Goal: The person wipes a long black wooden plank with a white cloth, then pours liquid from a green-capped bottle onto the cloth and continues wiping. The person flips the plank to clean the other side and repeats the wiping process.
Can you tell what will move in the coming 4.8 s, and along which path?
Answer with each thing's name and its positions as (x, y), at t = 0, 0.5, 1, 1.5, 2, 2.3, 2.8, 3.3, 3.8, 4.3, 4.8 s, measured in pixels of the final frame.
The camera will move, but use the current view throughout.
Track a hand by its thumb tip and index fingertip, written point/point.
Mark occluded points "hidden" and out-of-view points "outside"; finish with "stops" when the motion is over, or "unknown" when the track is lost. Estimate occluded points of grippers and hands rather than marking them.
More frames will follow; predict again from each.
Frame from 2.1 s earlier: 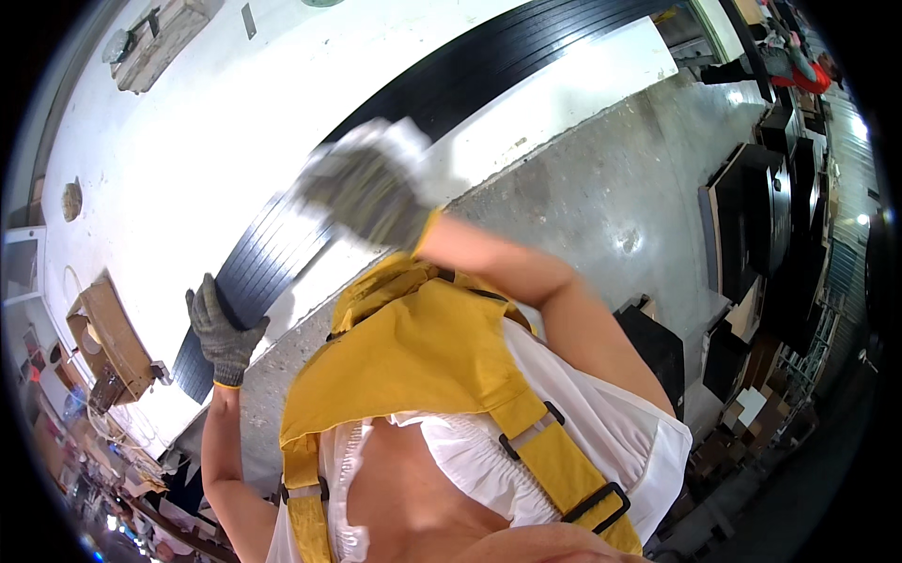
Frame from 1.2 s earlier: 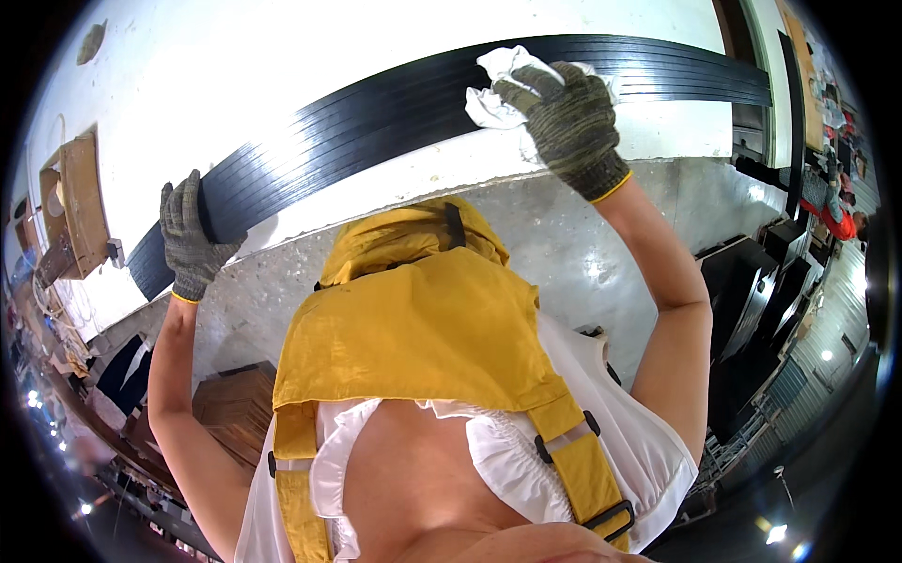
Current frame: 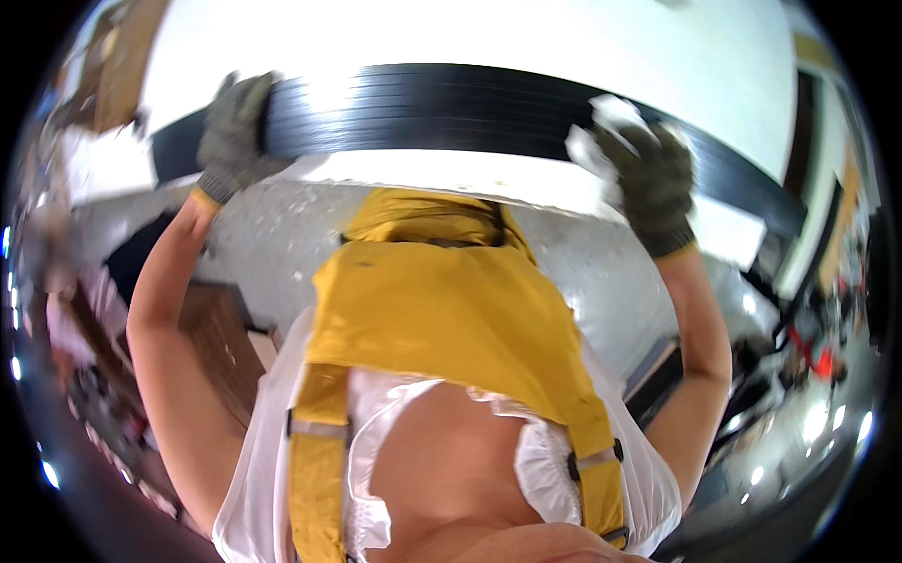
long black grooved plank: (500, 110) (470, 85) (291, 72) (333, 99) (280, 89) (261, 136) (246, 110) (245, 102) (202, 93) (293, 89) (252, 100)
white cloth: (603, 134) (569, 107) (320, 98) (169, 149) (154, 125) (215, 157) (127, 150) (308, 103) (215, 134) (299, 84) (368, 82)
left hand: (287, 146)/(273, 73) (307, 125)/(287, 44) (104, 172)/(125, 130) (182, 113)/(170, 92) (155, 135)/(150, 110) (139, 188)/(137, 116) (140, 164)/(136, 113) (125, 155)/(149, 111) (125, 160)/(144, 122) (170, 147)/(154, 139) (128, 161)/(135, 134)
right hand: (625, 155)/(608, 129) (589, 132)/(569, 107) (358, 121)/(310, 106) (195, 137)/(162, 152) (173, 132)/(151, 134) (229, 165)/(213, 159) (100, 152)/(86, 151) (333, 126)/(299, 109) (241, 145)/(213, 131) (335, 104)/(288, 89) (389, 106)/(352, 77)

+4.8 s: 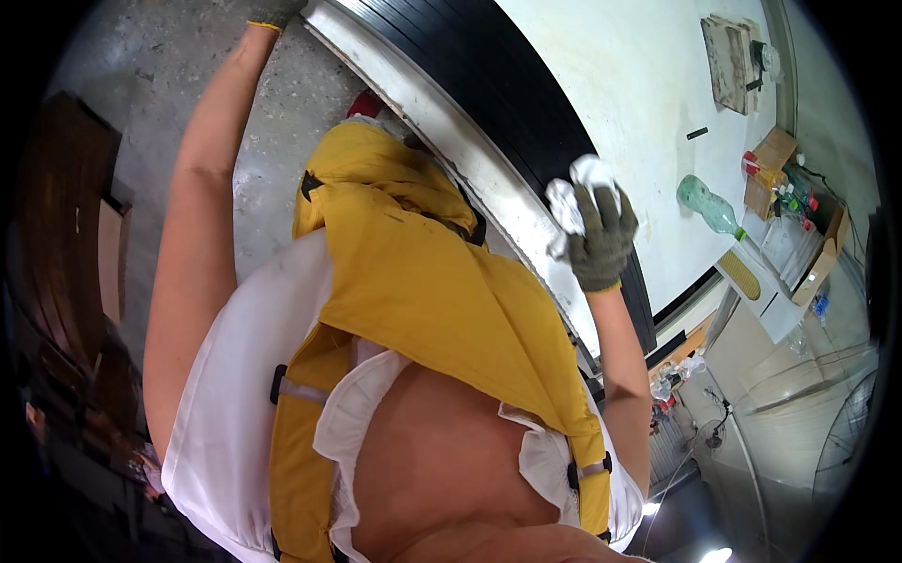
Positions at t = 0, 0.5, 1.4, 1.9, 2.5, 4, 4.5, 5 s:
long black grooved plank: (543, 127) (521, 111) (539, 136) (539, 146) (531, 130) (499, 147) (545, 170) (546, 176)
white cloth: (578, 194) (543, 154) (612, 293) (564, 168) (553, 133) (588, 39) (612, 70) (612, 70)
left hand: outside outside outside (413, 97)/(499, 4) (437, 95)/(534, 25) (264, 61)/outside outside unknown
right hand: (570, 217)/(574, 180) (546, 196)/(540, 152) (625, 274)/(638, 258) (566, 187)/(592, 159) (556, 174)/(552, 135) (516, 36)/(563, 7) (461, 166)/(519, 107) (469, 162)/(513, 105)

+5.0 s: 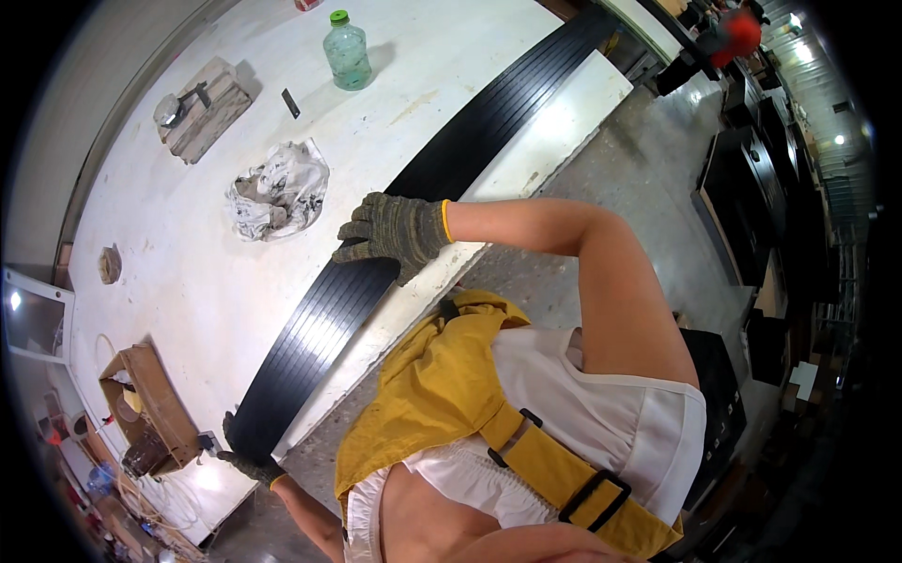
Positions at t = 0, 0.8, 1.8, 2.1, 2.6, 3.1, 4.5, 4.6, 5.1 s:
long black grooved plank: (420, 190) (384, 236) (500, 128) stops
white cloth: (279, 190) (250, 198) (442, 159) (473, 140) (587, 135) (570, 101) (589, 86) stops
green-capped clear plastic bottle: (347, 53) (347, 53) (347, 53) (403, 23) (409, 13) (556, 110) (608, 129) (606, 127) (599, 124)
left hand: (218, 450)/(225, 418) (341, 353)/(298, 291) (319, 101)/(259, 89) (362, 54)/(294, 51) (390, 42)/(356, 33) (544, 147)/(538, 119) (581, 139)/(589, 152) (583, 140)/(589, 151) (570, 133)/(579, 145)
right hand: (400, 281)/(337, 260) (260, 227)/(241, 179) (421, 209)/(417, 158) (458, 171)/(455, 138) (604, 112)/(580, 105) (606, 127)/(587, 111) (617, 93)/(589, 76) stops

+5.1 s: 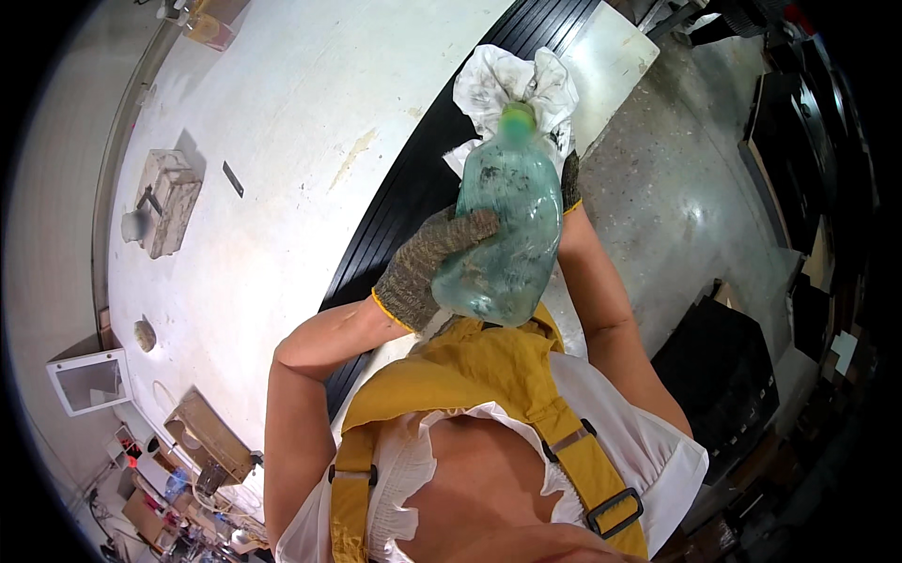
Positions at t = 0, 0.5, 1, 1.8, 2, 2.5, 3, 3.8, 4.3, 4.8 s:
long black grooved plank: (378, 256) (378, 256) (378, 256) (420, 194) (410, 200) (418, 194) (409, 201) (420, 205) (419, 214) (413, 225)
white cloth: (514, 87) (513, 92) (577, 116) outside (492, 81) (493, 79) (472, 83) (520, 33) (540, 6) (508, 47)
green-capped clear plastic bottle: (502, 222) (502, 230) (264, 145) stops
left hand: (479, 216)/(507, 212) (492, 231)/(509, 216) (292, 159)/(254, 141) (414, 286)/(391, 210) (410, 289)/(386, 215) (406, 286)/(380, 215) (409, 286)/(378, 214) (408, 280)/(380, 207) (407, 281)/(377, 212) (403, 291)/(364, 222)
right hand: (562, 90)/(511, 73) (561, 79)/(507, 70) (628, 92)/(608, 74) outside (516, 101)/(506, 72) (507, 77)/(508, 51) (532, 35)/(478, 48) (521, 14)/(492, 32) outside (529, 53)/(520, 36)

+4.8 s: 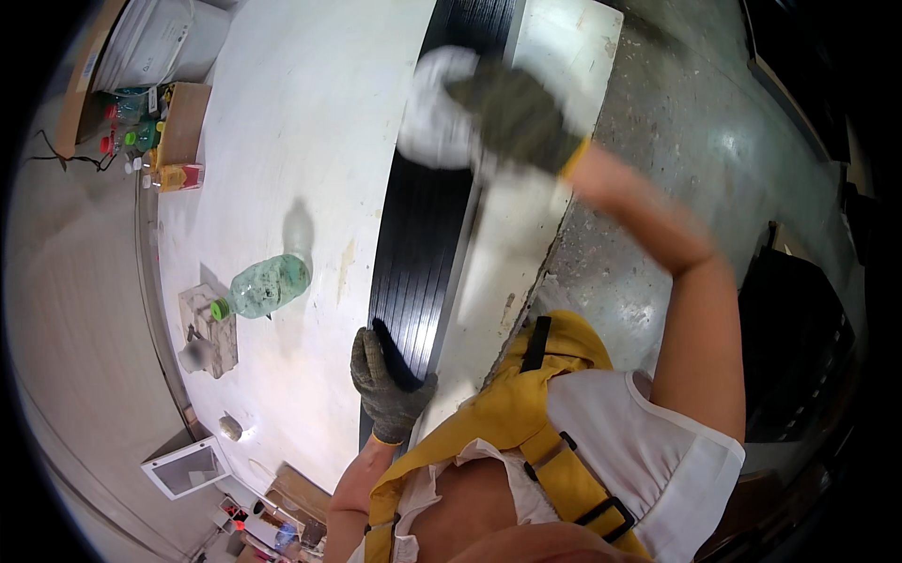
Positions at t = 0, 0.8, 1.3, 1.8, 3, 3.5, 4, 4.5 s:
long black grooved plank: (403, 345) (403, 337) (415, 309) (424, 291) (436, 294) (428, 298) (428, 295) (419, 275)
white cloth: (444, 113) (488, 5) outside outside outside outside (478, 18) outside
left hand: (427, 376)/(369, 335) (418, 388)/(362, 348) (418, 386)/(377, 344) (423, 385)/(379, 349) (431, 377)/(384, 350) (423, 370)/(384, 334) (421, 374)/(381, 336) (421, 351)/(379, 306)
right hand: (471, 111)/(454, 92) (505, 17)/outside outside outside outside outside (493, 20)/outside outside

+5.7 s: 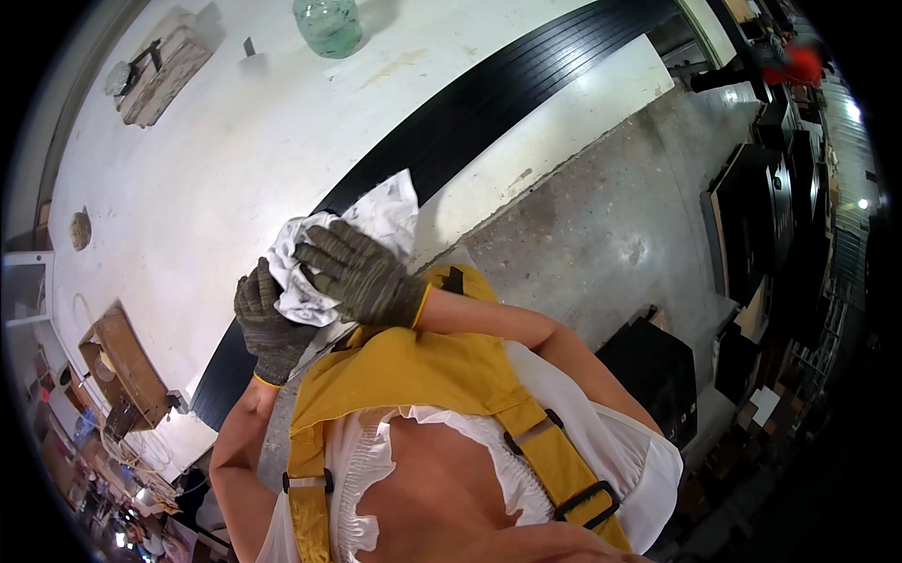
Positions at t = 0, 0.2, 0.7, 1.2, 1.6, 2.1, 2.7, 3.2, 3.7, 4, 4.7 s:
long black grooved plank: (364, 183) (360, 202) (351, 192) (327, 223) (317, 255) (303, 270) (327, 249) (323, 232) (326, 267) (348, 227) (341, 226)
white cloth: (331, 251) (501, 101) (317, 274) (338, 233) (363, 226) (316, 275) (489, 147) (321, 296) (365, 206) (290, 283) (225, 173)
left hand: (313, 309)/(268, 258) (316, 295)/(267, 235) (310, 322)/(257, 278) (276, 333)/(226, 292) (285, 344)/(231, 305) (281, 350)/(229, 314) (281, 347)/(232, 304) (287, 344)/(236, 304) (292, 353)/(242, 314) (285, 383)/(235, 348) (273, 359)/(227, 323)
right hand: (332, 286)/(307, 244) (476, 93)/(503, 56) (410, 177)/(346, 192) (359, 240)/(358, 206) (388, 249)/(378, 210) (335, 294)/(324, 252) (496, 160)/(492, 127) (343, 309)/(325, 291) (372, 227)/(348, 191) (261, 326)/(258, 306) (243, 206)/(233, 169)

